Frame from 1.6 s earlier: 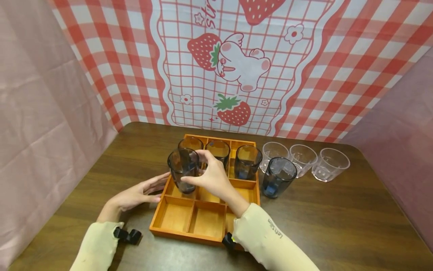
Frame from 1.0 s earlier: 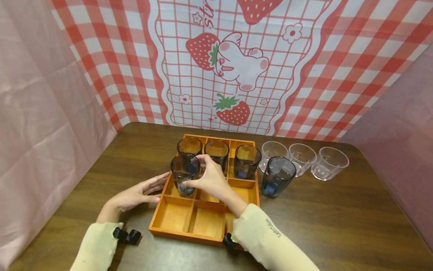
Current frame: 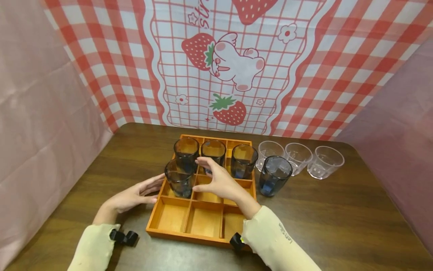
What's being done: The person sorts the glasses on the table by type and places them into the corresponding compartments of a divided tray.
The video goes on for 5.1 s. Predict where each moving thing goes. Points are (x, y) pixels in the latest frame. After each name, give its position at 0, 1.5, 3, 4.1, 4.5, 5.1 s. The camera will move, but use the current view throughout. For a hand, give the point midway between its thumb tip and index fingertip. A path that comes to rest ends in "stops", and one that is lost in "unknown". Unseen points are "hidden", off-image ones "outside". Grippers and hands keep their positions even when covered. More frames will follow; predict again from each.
dark tinted glass: (274, 176) (274, 176) (275, 176) (244, 175) (220, 173) (214, 178)
right hand: (199, 171) (282, 169) (283, 169) (252, 169) (226, 167) (220, 171)

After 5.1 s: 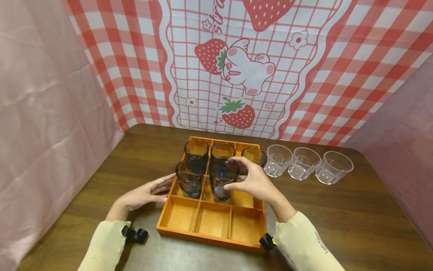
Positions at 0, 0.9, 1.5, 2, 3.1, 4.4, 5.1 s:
clear faceted glass: (333, 168) (333, 168) (333, 168) (333, 168) (334, 167) (334, 175) (300, 192)
right hand: (230, 172) (228, 178) (248, 176) (290, 172) (344, 168) (342, 174) (310, 191)

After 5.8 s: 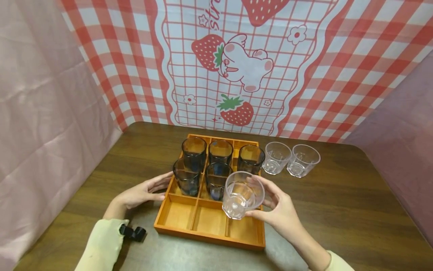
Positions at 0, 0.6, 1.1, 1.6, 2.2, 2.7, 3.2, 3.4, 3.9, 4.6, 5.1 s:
clear faceted glass: (242, 195) (197, 201) (178, 203) (177, 204) (178, 209) stops
right hand: (252, 193) (207, 198) (188, 199) (186, 201) (187, 207) (192, 202) (223, 185) (245, 178) (292, 166) (314, 164) (311, 160)

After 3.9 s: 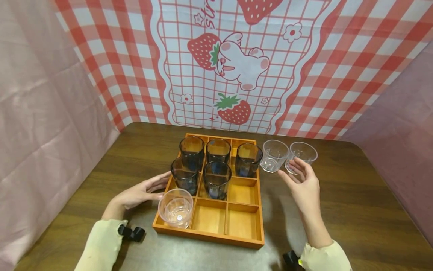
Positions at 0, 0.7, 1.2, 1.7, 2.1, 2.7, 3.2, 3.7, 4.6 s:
clear faceted glass: (301, 157) (300, 158) (301, 158) (302, 159) (303, 164) (289, 182) (269, 195) (238, 204) (214, 208)
right hand: (289, 164) (311, 161) (308, 158) (309, 157) (311, 163) (297, 180) (279, 193) (248, 202) (223, 207)

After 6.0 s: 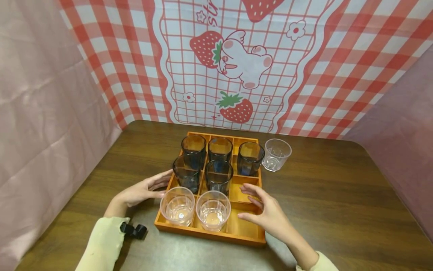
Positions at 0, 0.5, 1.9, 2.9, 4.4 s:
clear faceted glass: (275, 155) (275, 155) (276, 155) (285, 176) hidden
right hand: (243, 199) (279, 177) (284, 153) (295, 174) unknown

